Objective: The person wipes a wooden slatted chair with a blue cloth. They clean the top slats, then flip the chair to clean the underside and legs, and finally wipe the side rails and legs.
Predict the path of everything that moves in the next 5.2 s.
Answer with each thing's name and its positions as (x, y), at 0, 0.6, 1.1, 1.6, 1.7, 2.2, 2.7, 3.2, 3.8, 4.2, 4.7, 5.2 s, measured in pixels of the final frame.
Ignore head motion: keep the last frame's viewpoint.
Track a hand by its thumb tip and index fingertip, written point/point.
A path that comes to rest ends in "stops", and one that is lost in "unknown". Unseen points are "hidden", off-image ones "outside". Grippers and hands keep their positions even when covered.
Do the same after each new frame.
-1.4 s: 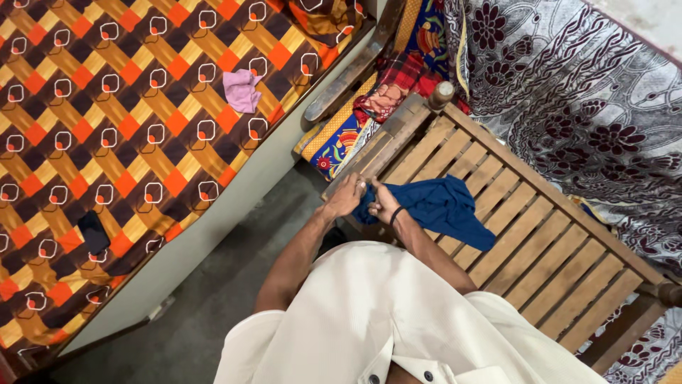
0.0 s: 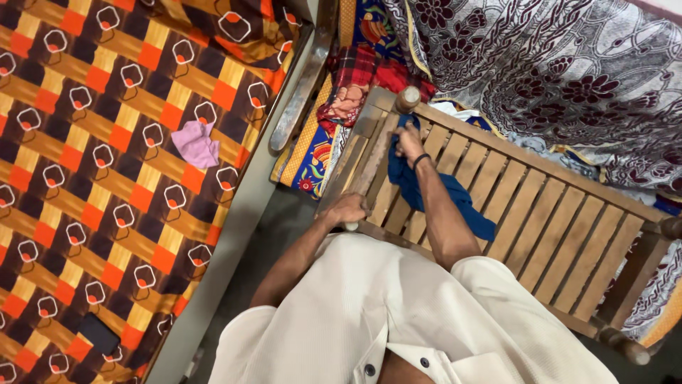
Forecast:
blue cloth: (432, 190) (439, 181) (440, 182) (448, 180) (448, 181) (456, 199) (462, 192) (454, 181) (427, 153) (405, 117) (512, 153) (554, 183)
wooden slatted chair: (503, 219) (504, 195) (503, 196) (511, 194) (511, 199) (510, 217) (516, 213) (507, 202) (491, 189) (495, 186) (494, 183) (495, 189)
left hand: (366, 214)/(362, 210) (405, 106)/(420, 73) (414, 97)/(420, 86) (412, 105)/(419, 86) (415, 99)/(420, 87) (419, 101)/(423, 88) (413, 147)/(406, 140) (372, 188)/(365, 186) (359, 181)/(353, 180) stops
right hand: (401, 125)/(394, 125) (399, 113)/(399, 114) (406, 109)/(405, 117) (412, 146)/(418, 130) (426, 159)/(424, 151) (485, 216)/(482, 212) (462, 194)/(507, 192) (480, 164)/(527, 172) (428, 145)/(431, 126) (411, 124)/(401, 109) (519, 161)/(524, 149) (527, 181)/(555, 167)

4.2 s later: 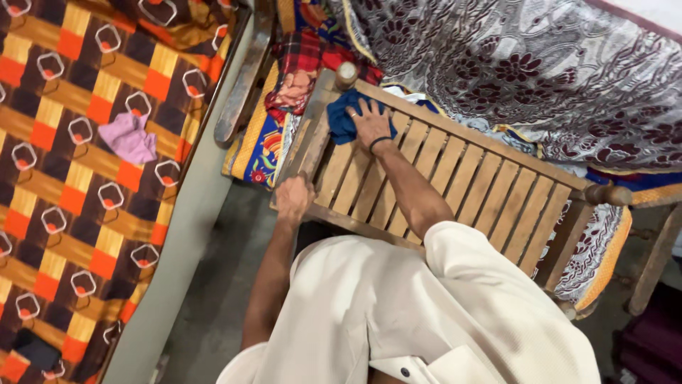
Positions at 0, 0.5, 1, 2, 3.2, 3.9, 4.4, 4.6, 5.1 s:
blue cloth: (352, 115) (457, 147) (496, 174) (455, 195) (400, 224) (553, 261) (478, 253) (513, 273) (550, 240)
wooden slatted chair: (439, 183) (438, 180) (440, 185) (428, 187) (449, 197) (455, 192) stops
left hand: (310, 183)/(303, 180) (311, 182)/(306, 181) (313, 185)/(308, 182) (313, 185)/(310, 182) (325, 189)/(317, 187) (407, 247)/(395, 220) (401, 241)/(394, 230) (399, 241)/(396, 230) (402, 239)/(427, 206)
right hand: (359, 122)/(348, 107) (463, 155)/(468, 143) (472, 173)/(496, 159) (453, 213)/(459, 196) (402, 242)/(403, 228) (559, 257)/(569, 251) (474, 280)/(464, 258) (513, 301)/(509, 274) (527, 247)/(541, 228)

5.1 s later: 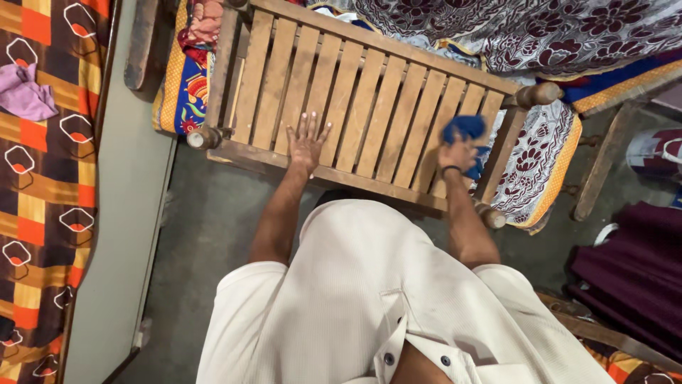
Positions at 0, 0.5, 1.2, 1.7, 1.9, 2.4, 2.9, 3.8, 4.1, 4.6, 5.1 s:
blue cloth: (464, 137) (367, 138) (486, 136) (479, 134) (481, 136) (480, 135) (466, 117) (456, 80) (489, 138) (456, 196) (502, 123)
left hand: (312, 159)/(330, 119) (314, 170)/(329, 116) (340, 154)/(327, 115) (303, 101)/(272, 85) (324, 101)/(298, 84) (369, 133)/(361, 106) (342, 157)/(333, 130) (342, 166)/(329, 133) (350, 165)/(341, 132) (352, 167)/(343, 129) (362, 168)/(348, 129)
right hand: (442, 148)/(455, 126) (357, 167)/(340, 149) (473, 140)/(482, 121) (468, 157)/(468, 133) (471, 158)/(469, 136) (470, 157)/(470, 138) (454, 104)/(471, 102) (463, 94)/(456, 76) (477, 143)/(496, 129) (453, 178)/(459, 177) (497, 123)/(519, 102)

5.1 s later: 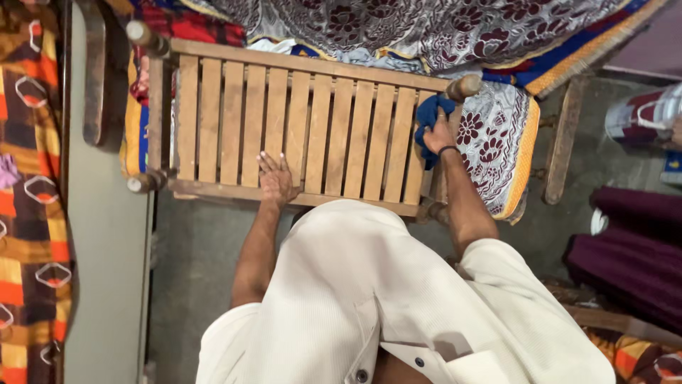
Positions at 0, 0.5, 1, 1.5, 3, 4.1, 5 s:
blue cloth: (432, 123) (431, 126) (422, 175) (370, 183) (449, 120) (432, 185) (417, 190)
left hand: (301, 188)/(280, 152) (304, 185)/(279, 147) (305, 188)/(280, 151) (307, 181)/(285, 156) (302, 200)/(288, 163) stops
right hand: (426, 124)/(443, 100) (421, 132)/(441, 110) (410, 188)/(435, 164) (365, 198)/(358, 178) (444, 146)/(449, 113) (435, 203)/(438, 193) (422, 182)/(420, 177)

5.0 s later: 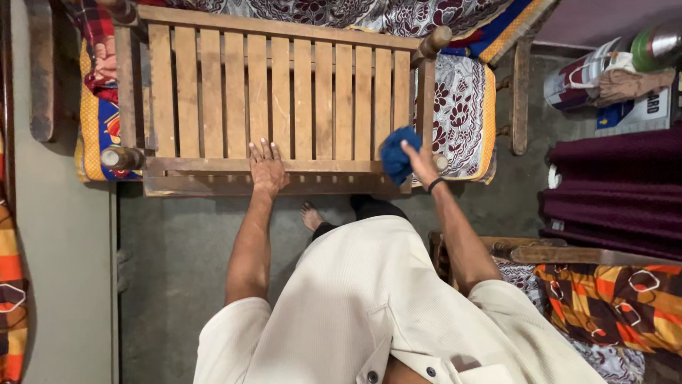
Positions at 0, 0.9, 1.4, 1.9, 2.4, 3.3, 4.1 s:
blue cloth: (400, 153) (452, 77) (425, 85) (430, 84) (430, 118) (426, 147) (422, 147)
left hand: (285, 175)/(271, 142) (289, 179)/(265, 144) (288, 180)/(264, 150) (288, 181)/(265, 147) (287, 177)/(263, 147) (285, 181)/(260, 151) (279, 176)/(256, 141)
right hand: (404, 143)/(400, 141) (452, 75)/(467, 69) (410, 94)/(423, 71) (418, 86)/(428, 65) (420, 118)/(425, 113) (399, 179)/(407, 166) (399, 175)/(401, 162)

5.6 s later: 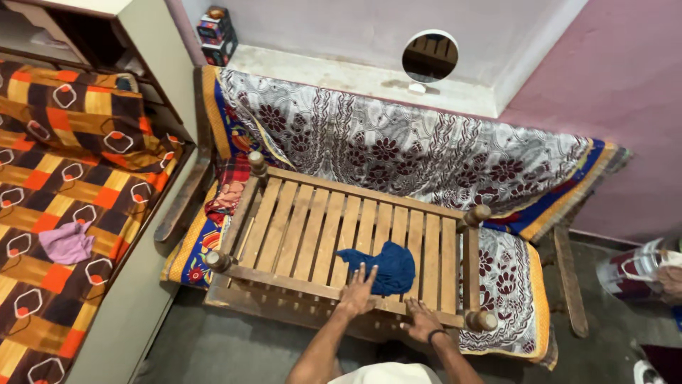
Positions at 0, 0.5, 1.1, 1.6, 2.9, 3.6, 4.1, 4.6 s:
blue cloth: (384, 268) (390, 271) (361, 272) (361, 272) (306, 267) (303, 269) (302, 272) (301, 279)
wooden slatted chair: (352, 245) (352, 245) (352, 245) (352, 245) (363, 235) (361, 240) (361, 242) (359, 252)
left hand: (377, 307)/(375, 265) (368, 290)/(373, 282) (326, 258)/(309, 254) (334, 269)/(319, 244) (275, 275)/(282, 277) (274, 274)/(280, 273) (276, 275)/(280, 277) (271, 284)/(280, 284)
right hand: (398, 326)/(404, 296) (418, 312)/(417, 303) (421, 299)/(429, 303) (420, 301)/(423, 302) (413, 297)/(422, 294) (430, 287)/(423, 298) (421, 293)/(420, 298) (418, 302)/(418, 305)

